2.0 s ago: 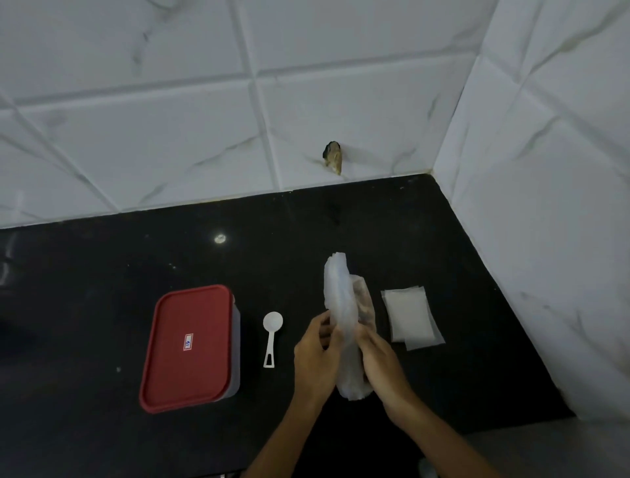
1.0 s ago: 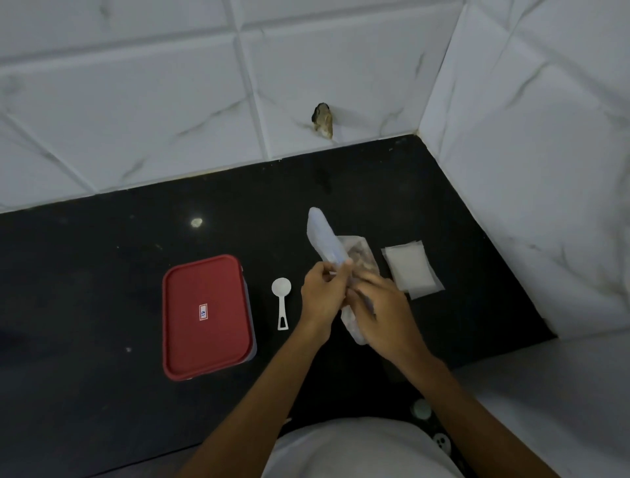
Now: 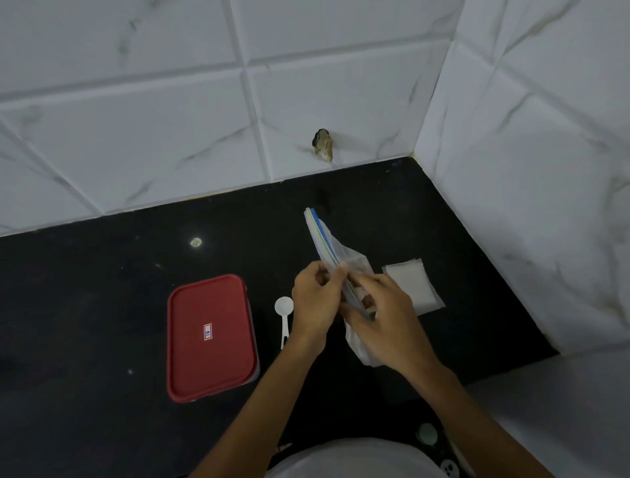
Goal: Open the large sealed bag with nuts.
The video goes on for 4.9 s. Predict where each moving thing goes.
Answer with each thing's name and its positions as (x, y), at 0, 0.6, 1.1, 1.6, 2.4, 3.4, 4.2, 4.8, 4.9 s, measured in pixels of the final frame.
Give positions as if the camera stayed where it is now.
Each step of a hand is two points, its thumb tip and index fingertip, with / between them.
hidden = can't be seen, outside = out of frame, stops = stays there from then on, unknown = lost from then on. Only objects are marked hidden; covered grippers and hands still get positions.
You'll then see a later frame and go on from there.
large zip bag of nuts: (346, 276) (356, 283) (364, 297) (363, 298) (357, 282) (354, 286) (353, 276) (351, 267) (353, 268)
left hand: (342, 264)/(343, 268) (334, 266)/(348, 258) (345, 256)/(356, 257) (347, 259)/(348, 258) (308, 258)/(321, 255) (322, 231)/(327, 238) (330, 226)/(329, 239) (317, 256)/(324, 243) (321, 253)/(332, 243)
right hand: (341, 302)/(342, 280) (349, 284)/(352, 268) (355, 270)/(357, 247) (352, 273)/(354, 252) (386, 251)/(399, 227) (367, 231)/(363, 234) (365, 220)/(373, 225) (379, 258)/(367, 243) (379, 266)/(374, 248)

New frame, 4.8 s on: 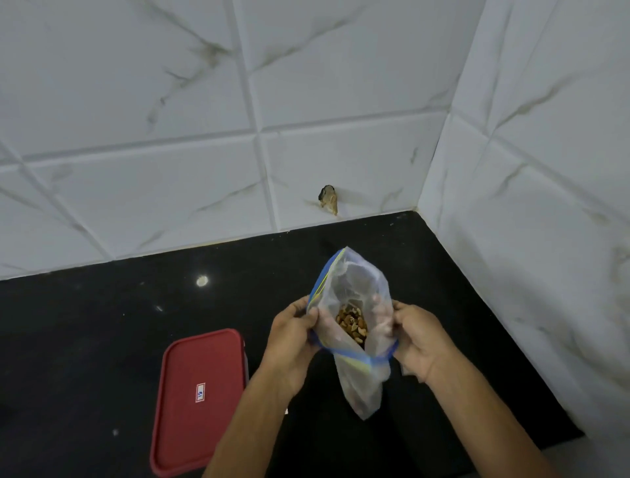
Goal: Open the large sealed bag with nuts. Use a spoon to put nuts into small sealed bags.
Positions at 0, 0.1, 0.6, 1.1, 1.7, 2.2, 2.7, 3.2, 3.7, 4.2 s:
large zip bag of nuts: (352, 327) (354, 329) (353, 340) (358, 342) (355, 335) (361, 335) (355, 334) (355, 341) (355, 353) (356, 344)
left hand: (317, 314)/(325, 301) (321, 312)/(333, 301) (316, 293)/(326, 315) (312, 300)/(321, 310) (338, 353)/(347, 343) (371, 390)/(363, 399) (352, 390)/(354, 355) (340, 344)/(322, 339) (325, 371)/(335, 355) (348, 380)/(343, 395)
right hand: (381, 319)/(368, 303) (381, 327)/(376, 309) (375, 309)/(373, 323) (378, 302)/(381, 311) (380, 354)/(370, 342) (371, 368)/(383, 361) (386, 366)/(373, 351) (362, 353)/(395, 330) (385, 381)/(380, 360) (359, 373)/(365, 378)

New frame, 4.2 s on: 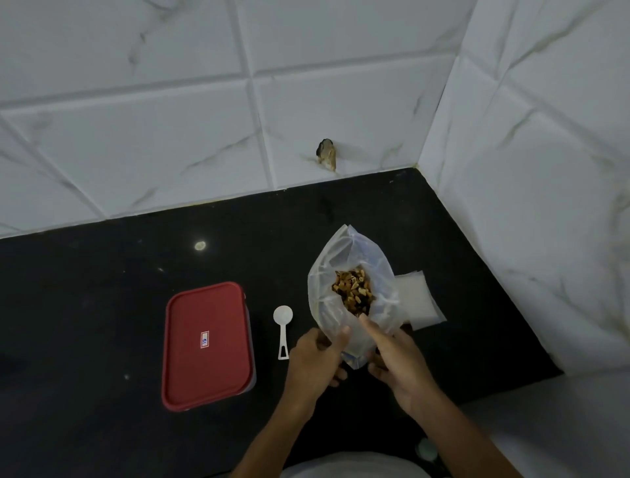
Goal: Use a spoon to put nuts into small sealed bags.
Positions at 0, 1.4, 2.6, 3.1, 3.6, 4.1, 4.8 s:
large zip bag of nuts: (354, 294) (356, 304) (354, 305) stops
left hand: (346, 327)/(342, 340) (313, 275)/(326, 285) (331, 261)/(337, 263) (341, 263)/(331, 259) (331, 269)/(337, 272) (326, 289)/(321, 283) (350, 314)/(317, 317)
right hand: (357, 320)/(362, 325) (398, 281)/(384, 290) (364, 244)/(359, 267) (350, 271)/(355, 247) (370, 269)/(365, 269) (375, 283)/(375, 271) (359, 315)/(387, 313)

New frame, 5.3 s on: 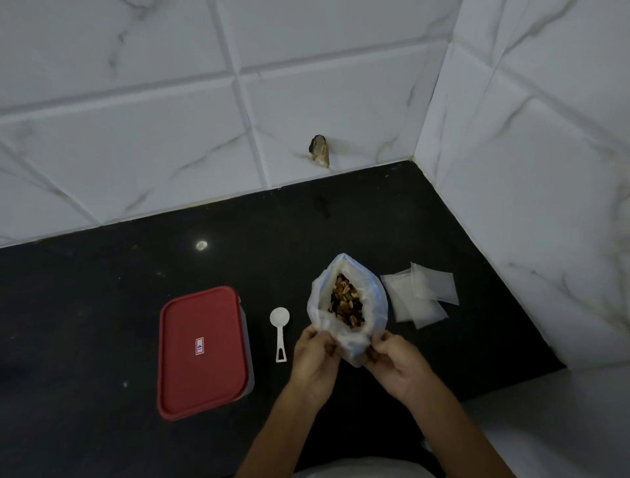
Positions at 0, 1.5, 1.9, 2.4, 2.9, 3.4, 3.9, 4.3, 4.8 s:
large zip bag of nuts: (346, 306) (347, 311) (344, 318) (345, 321) (343, 315) (343, 310) (343, 309) (348, 308) (347, 306)
left hand: (338, 336)/(334, 323) (321, 317)/(316, 315) (320, 326)/(329, 315) (327, 287)/(321, 275) (316, 276)/(332, 277) (341, 312)/(305, 298) (334, 337)/(323, 333) (334, 340)/(330, 343) (334, 337)/(325, 344)
right hand: (368, 343)/(357, 331) (373, 306)/(375, 300) (371, 317)/(367, 316) (345, 296)/(355, 269) (352, 269)/(345, 274) (354, 301)/(375, 291) (370, 338)/(362, 329) (377, 327)/(374, 323) (387, 320)/(390, 313)

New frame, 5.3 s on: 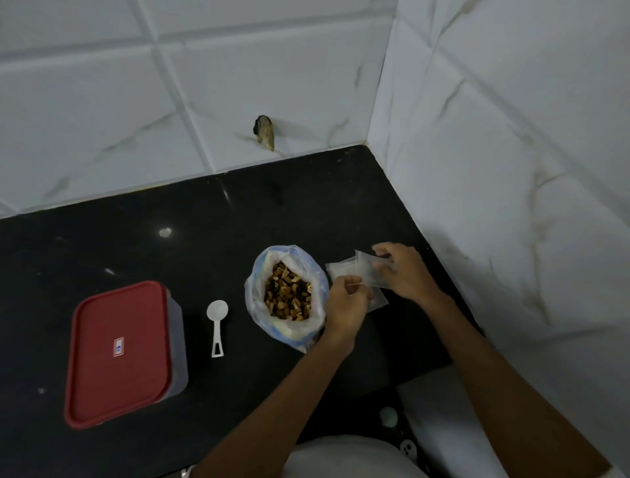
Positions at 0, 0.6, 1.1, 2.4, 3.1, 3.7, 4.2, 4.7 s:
small clear zip bag: (374, 270) (377, 270) (350, 276) (205, 315) (205, 300) (211, 311) (181, 293) (160, 293)
left hand: (364, 288)/(363, 279) (364, 286)/(367, 284) (311, 258)/(311, 259) (187, 314)/(175, 294) (162, 278)/(188, 267) (182, 288)/(213, 284) (160, 278)/(185, 276) (145, 279)/(169, 280)
right hand: (376, 264)/(375, 249) (372, 258)/(372, 249) (346, 258)/(344, 255) (217, 315)/(216, 307) (222, 292)/(223, 284) (209, 304)/(214, 297) (232, 304)/(231, 308) (204, 334)/(223, 322)

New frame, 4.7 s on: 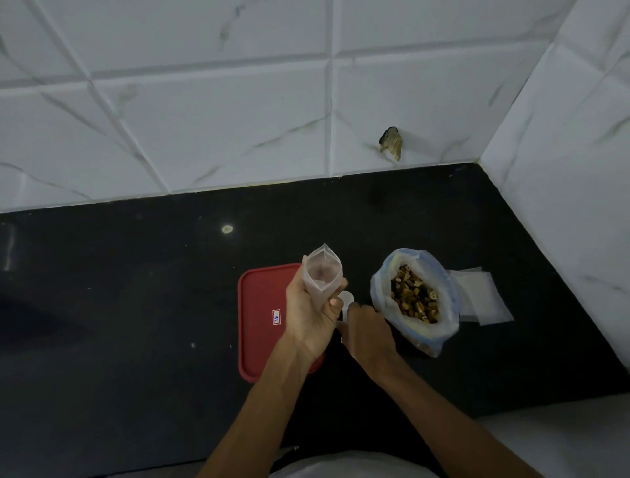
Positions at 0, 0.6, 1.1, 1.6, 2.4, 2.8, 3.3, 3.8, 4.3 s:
white plastic measuring spoon: (345, 307) (435, 297) (421, 290) (420, 292) (425, 294) (441, 281) (412, 281) (391, 283) (427, 268)
small clear zip bag: (322, 275) (368, 284) (379, 290) (380, 292) (381, 291) stops
left hand: (315, 260)/(337, 264) (356, 266)/(380, 273) (365, 273)/(391, 278) (368, 274)/(392, 283) (372, 272)/(391, 280) stops
right hand: (335, 321)/(348, 313) (445, 306)/(441, 304) (422, 308)/(419, 290) (425, 295)/(419, 291) (436, 297)/(430, 295) (454, 287)/(446, 285) (420, 283)/(414, 283) (408, 307)/(397, 292) (439, 284)/(432, 270)

